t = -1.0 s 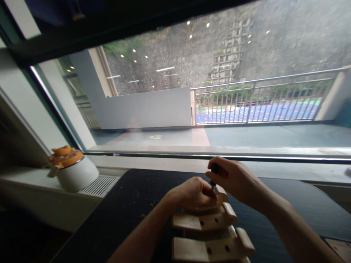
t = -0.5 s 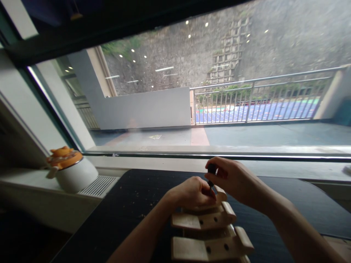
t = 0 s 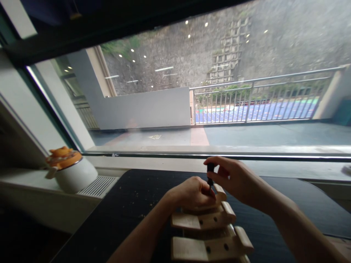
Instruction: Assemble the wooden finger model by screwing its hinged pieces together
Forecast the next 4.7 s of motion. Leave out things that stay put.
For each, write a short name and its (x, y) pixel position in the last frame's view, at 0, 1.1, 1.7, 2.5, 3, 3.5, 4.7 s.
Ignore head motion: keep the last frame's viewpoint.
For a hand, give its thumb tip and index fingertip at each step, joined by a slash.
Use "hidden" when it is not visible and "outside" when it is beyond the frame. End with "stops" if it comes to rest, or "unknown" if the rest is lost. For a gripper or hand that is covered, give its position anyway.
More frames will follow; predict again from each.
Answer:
right hand: (209, 172)/(204, 167) (207, 172)/(204, 168) (206, 173)/(203, 169) (202, 175)/(194, 167) (206, 172)/(204, 168) (201, 171)/(206, 174) (203, 168)/(203, 169)

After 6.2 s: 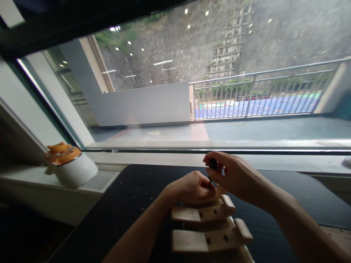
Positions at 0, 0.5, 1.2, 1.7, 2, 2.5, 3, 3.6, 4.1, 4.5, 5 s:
black-handled screwdriver: (211, 172) (213, 172) (211, 172) (208, 171) (206, 171) (207, 170) (208, 170) (208, 171) (207, 171) (208, 165) (209, 170)
left hand: (215, 196)/(208, 201) (213, 195)/(209, 200) (214, 193)/(214, 197) (213, 192)/(214, 198) (214, 192)/(215, 197) (214, 191)/(216, 197) (215, 191)/(216, 197) (215, 192)/(214, 198) stops
right hand: (209, 169)/(204, 164) (209, 169)/(205, 162) (212, 168)/(200, 154) (208, 165)/(200, 153) (207, 166)/(197, 155) (207, 165)/(200, 155) (206, 164)/(200, 155) (206, 164)/(198, 155) (206, 164)/(195, 155) (206, 165)/(196, 148) (205, 164)/(198, 155)

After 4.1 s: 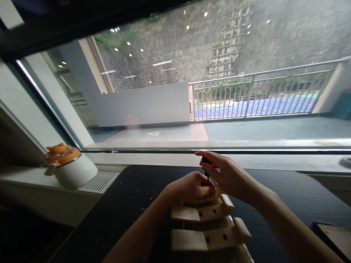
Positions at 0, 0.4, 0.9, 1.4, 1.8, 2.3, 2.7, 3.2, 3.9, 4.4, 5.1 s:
right hand: (205, 164)/(195, 155) (206, 165)/(196, 148) (205, 164)/(198, 155) (204, 165)/(197, 155) (206, 167)/(194, 154) (206, 164)/(198, 152) (210, 162)/(199, 154) (208, 165)/(197, 153) (209, 164)/(199, 153) (209, 163)/(202, 154) (210, 163)/(202, 156)

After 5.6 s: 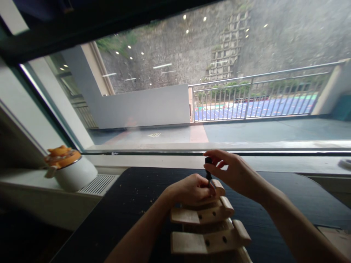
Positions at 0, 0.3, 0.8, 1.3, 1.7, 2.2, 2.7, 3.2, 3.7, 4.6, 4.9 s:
right hand: (207, 164)/(204, 158) (208, 163)/(203, 159) (209, 162)/(200, 159) (207, 163)/(204, 158) (207, 164)/(199, 159) (207, 165)/(202, 153) (206, 164)/(198, 160) (208, 163)/(198, 159) (206, 164)/(197, 155) (205, 168)/(198, 166) (208, 167)/(203, 165)

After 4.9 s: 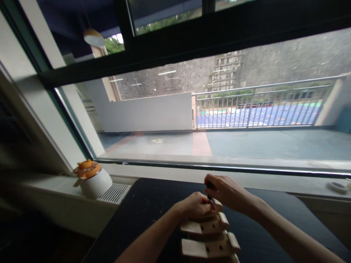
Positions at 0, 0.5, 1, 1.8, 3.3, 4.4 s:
wooden finger model: (210, 235) (210, 237) (213, 246) (213, 248) stops
right hand: (209, 190)/(206, 187) (209, 185)/(206, 186) (209, 185)/(206, 187) (213, 185)/(209, 190) (210, 183)/(211, 187) (212, 188)/(213, 193)

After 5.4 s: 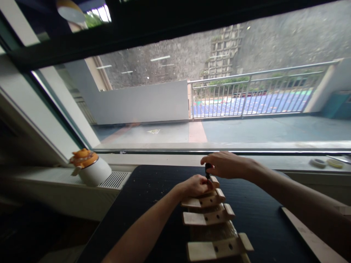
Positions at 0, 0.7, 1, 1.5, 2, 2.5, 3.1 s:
black-handled screwdriver: (208, 171) (208, 171) (225, 169) (240, 195) (257, 223) (256, 217) (245, 223)
wooden finger model: (211, 218) (214, 223) (215, 224) (208, 226) (227, 207) (229, 207) (225, 204)
left hand: (209, 189)/(215, 192) (198, 199)/(193, 198) (202, 191)/(210, 189) (177, 260)/(181, 208) (217, 243)/(215, 223) (216, 236)/(217, 227) (213, 232)/(214, 225)
right hand: (210, 170)/(203, 168) (209, 167)/(210, 169) (230, 166)/(228, 166) unknown

